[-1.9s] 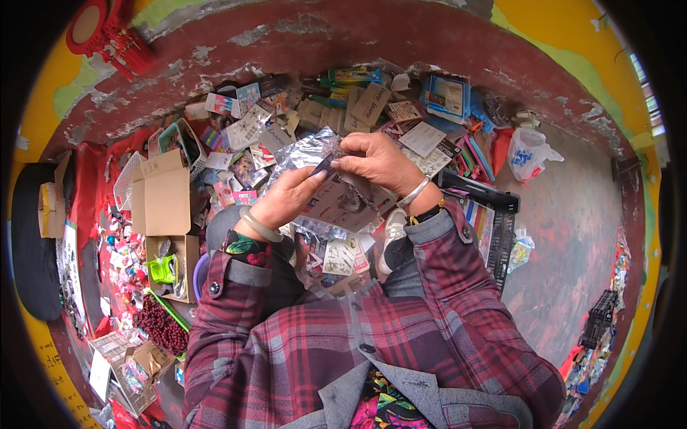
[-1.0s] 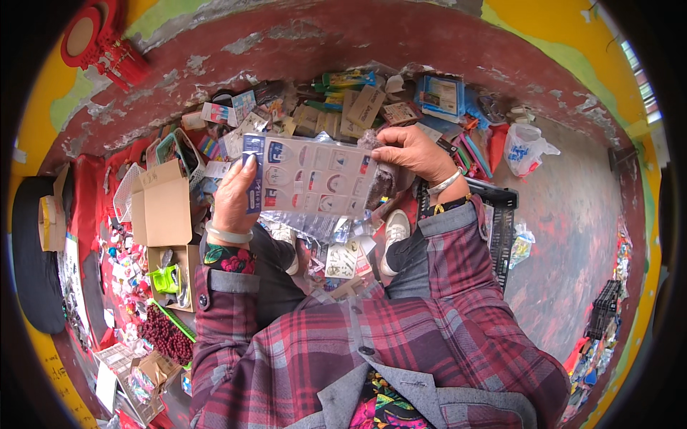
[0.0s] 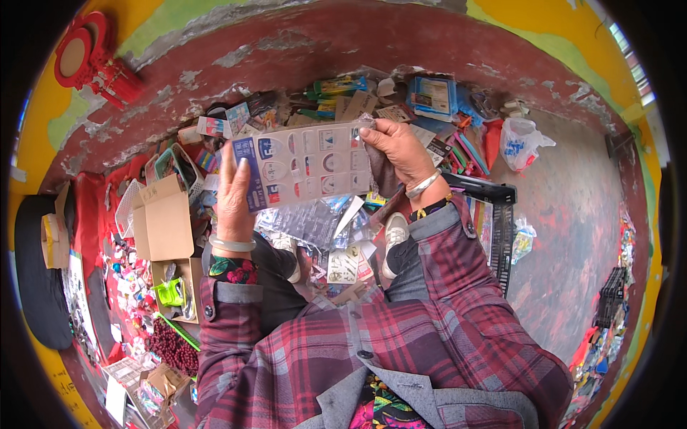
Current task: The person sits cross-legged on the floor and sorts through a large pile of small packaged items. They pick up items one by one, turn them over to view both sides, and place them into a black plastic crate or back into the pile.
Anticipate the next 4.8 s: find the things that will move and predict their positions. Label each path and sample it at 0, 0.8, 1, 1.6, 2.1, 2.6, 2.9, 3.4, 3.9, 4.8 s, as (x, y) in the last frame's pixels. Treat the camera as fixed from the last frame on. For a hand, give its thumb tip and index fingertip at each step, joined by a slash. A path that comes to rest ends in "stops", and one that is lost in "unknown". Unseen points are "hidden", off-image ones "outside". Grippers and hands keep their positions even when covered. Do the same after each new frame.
white sticker packet with blue band: (302, 165) (327, 217) (329, 217) (311, 202) (304, 195) (305, 192) (312, 195) (331, 211) (314, 201) (293, 198)
gray wiping cloth: (384, 177) hidden hidden hidden (353, 178) (353, 181) (356, 188) (357, 193) (358, 198) (367, 200)
left hand: (240, 162)/(240, 143) (323, 191)/(320, 189) (323, 191)/(320, 190) (285, 170)/(284, 171) (259, 165)/(260, 164) (261, 164)/(261, 166) (280, 166)/(277, 154) (315, 181)/(312, 181) (277, 167)/(276, 168) (233, 165)/(238, 164)
right hand: (361, 135)/(357, 139) (338, 192)/(335, 180) (337, 187)/(333, 178) (348, 174)/(346, 166) (348, 146)/(337, 155) (338, 147)/(330, 153) (335, 152)/(329, 154) (328, 183)/(333, 177) (335, 184)/(339, 178) (349, 182)/(355, 180)

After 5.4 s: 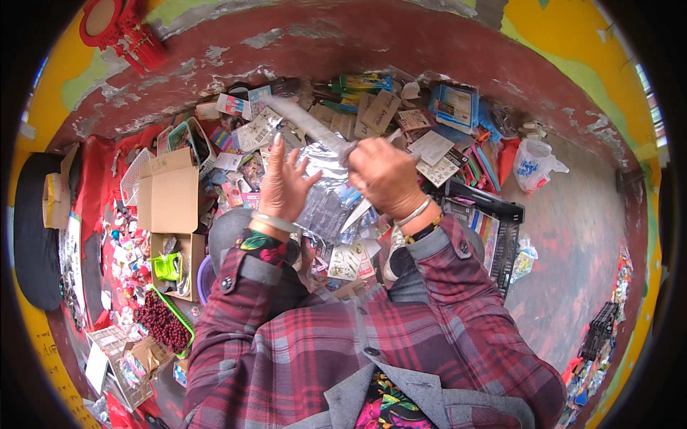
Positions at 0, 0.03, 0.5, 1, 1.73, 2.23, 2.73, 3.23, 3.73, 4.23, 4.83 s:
white sticker packet with blue band: (308, 123) (300, 132) (307, 140) (315, 144) (350, 189) (348, 173) (356, 181) (338, 183) (312, 140) (302, 142) (306, 142)
gray wiping cloth: (349, 157) (340, 161) (388, 155) (399, 137) (341, 137) (408, 121) (377, 131) (332, 133) (321, 146) (388, 148) (363, 180)
left hand: (273, 141)/(292, 136) (277, 139)/(303, 134) (280, 155)/(293, 128) (302, 161)/(321, 136) (326, 155)/(370, 161) (329, 162)/(350, 149) (345, 194)/(361, 164) (319, 152)/(349, 143) (305, 151)/(322, 132) (282, 147)/(294, 132) (296, 147)/(302, 133)
right hand: (355, 170)/(359, 162) (349, 175)/(353, 168) (408, 130)/(394, 119) (422, 120)/(412, 100) (342, 149)/(345, 117) (422, 111)/(424, 98) (389, 124)/(386, 119) (341, 145)/(342, 120) (327, 168)/(327, 140) (396, 120)/(383, 123) (353, 150)/(347, 150)

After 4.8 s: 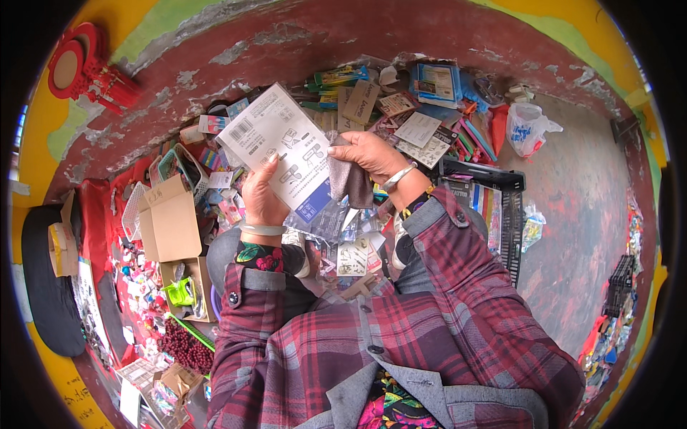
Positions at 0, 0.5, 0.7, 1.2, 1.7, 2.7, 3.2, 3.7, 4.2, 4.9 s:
white sticker packet with blue band: (283, 151) (260, 146) (245, 148) (260, 143) (260, 142) (289, 168) (328, 197) (311, 181) (334, 204) (308, 185)
gray wiping cloth: (348, 178) (349, 164) (335, 161) (331, 182) (320, 204) (303, 163) (324, 130) (368, 115) (319, 136) (300, 150)
left hand: (274, 159)/(278, 144) (243, 156)/(250, 138) (233, 157)/(237, 137) (253, 154)/(255, 137) (244, 152)/(256, 135) (245, 153)/(288, 131) (311, 168)/(342, 160) (291, 181)/(307, 156) (334, 214)/(353, 182) (280, 154)/(304, 141)
right hand: (331, 150)/(327, 151) (346, 132)/(338, 135) (346, 126)/(328, 133) (328, 146)/(317, 144) (313, 170)/(307, 166) (311, 177)/(308, 139) (324, 141)/(333, 107) (382, 101)/(371, 95) (326, 136)/(329, 122) (313, 168)/(302, 143)

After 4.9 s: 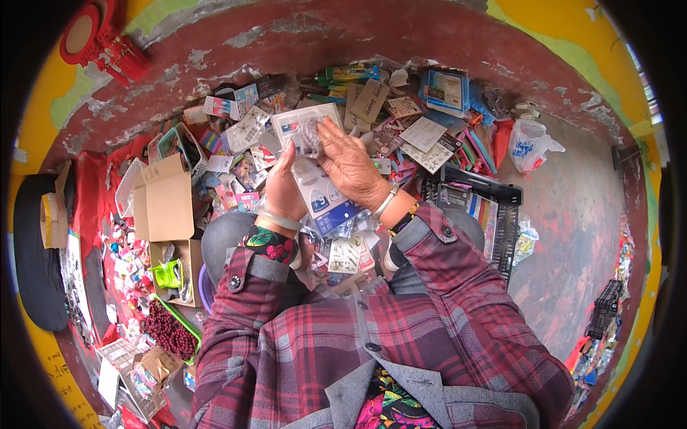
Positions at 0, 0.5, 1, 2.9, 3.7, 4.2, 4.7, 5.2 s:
white sticker packet with blue band: (319, 174) (247, 142) (333, 160) (476, 220) (484, 213) stops
gray wiping cloth: (310, 139) (311, 186) hidden (293, 180) (313, 188) (315, 204) (321, 191) (292, 168)
temporary tattoo packet: (427, 132) (427, 132) (427, 132) (427, 132) (427, 132) (426, 116) (377, 115) (274, 99)
left hand: (290, 140)/(315, 131) (206, 142)/(223, 120) (289, 145)/(304, 139) (263, 144)/(276, 153) (305, 168)/(317, 148) (307, 190)/(330, 170) (324, 153)/(333, 149) (264, 131)/(279, 119)
right hand: (321, 159)/(314, 132) (321, 195)/(304, 188) (342, 142)/(329, 137) (483, 246)/(484, 246) (424, 152)/(427, 140) (445, 134)/(445, 131) (436, 140)/(423, 140) (355, 125)/(349, 121)

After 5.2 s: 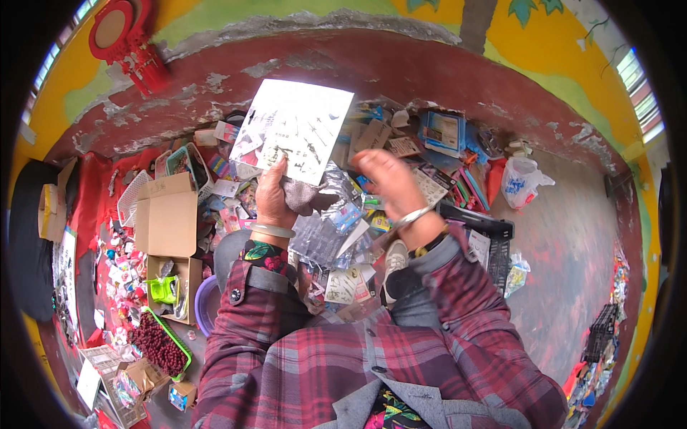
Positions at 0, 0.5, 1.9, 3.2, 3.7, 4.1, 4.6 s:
gray wiping cloth: (304, 195) (339, 210) (365, 145) (424, 148) (378, 141) (355, 151) (349, 161)
temporary tattoo packet: (292, 131) (313, 115) (353, 194) (348, 176) (344, 191) (345, 176) (335, 162)
left hand: (281, 159)/(294, 150) (296, 151)/(305, 137) (339, 186)/(357, 176) (311, 188)/(329, 179) (331, 208)/(343, 189) (311, 172)/(338, 167) (288, 154)/(318, 142)
right hand: (363, 161)/(357, 157) (348, 217)/(338, 214) (361, 167)/(368, 134) (445, 130)/(435, 120) (378, 155)/(385, 130) (358, 177)/(356, 148) (337, 189)/(340, 156)

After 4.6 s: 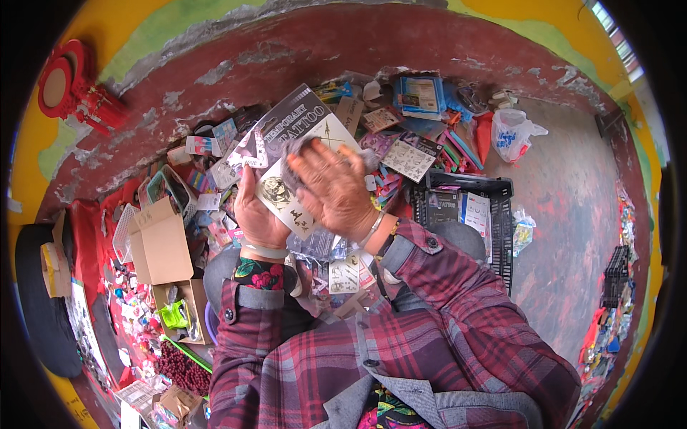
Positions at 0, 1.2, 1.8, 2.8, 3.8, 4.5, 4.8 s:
gray wiping cloth: (309, 159) (368, 156) (323, 162) (291, 159) (361, 154) (399, 126) (308, 163)
temporary tattoo packet: (297, 161) (312, 127) (276, 162) (332, 186) (320, 191) (302, 161) (301, 164)
left hand: (245, 166)/(273, 144) (251, 159)/(276, 150) (233, 167)/(256, 148) (276, 168)/(313, 154) (284, 178)/(300, 176) (258, 171)/(282, 160) (256, 163)/(285, 150)
right hand: (304, 191)/(297, 156) (359, 133)/(364, 118) (323, 178)/(314, 144) (303, 185)/(291, 151) (350, 137)/(348, 122) (432, 100)/(418, 99) (302, 187)/(297, 159)

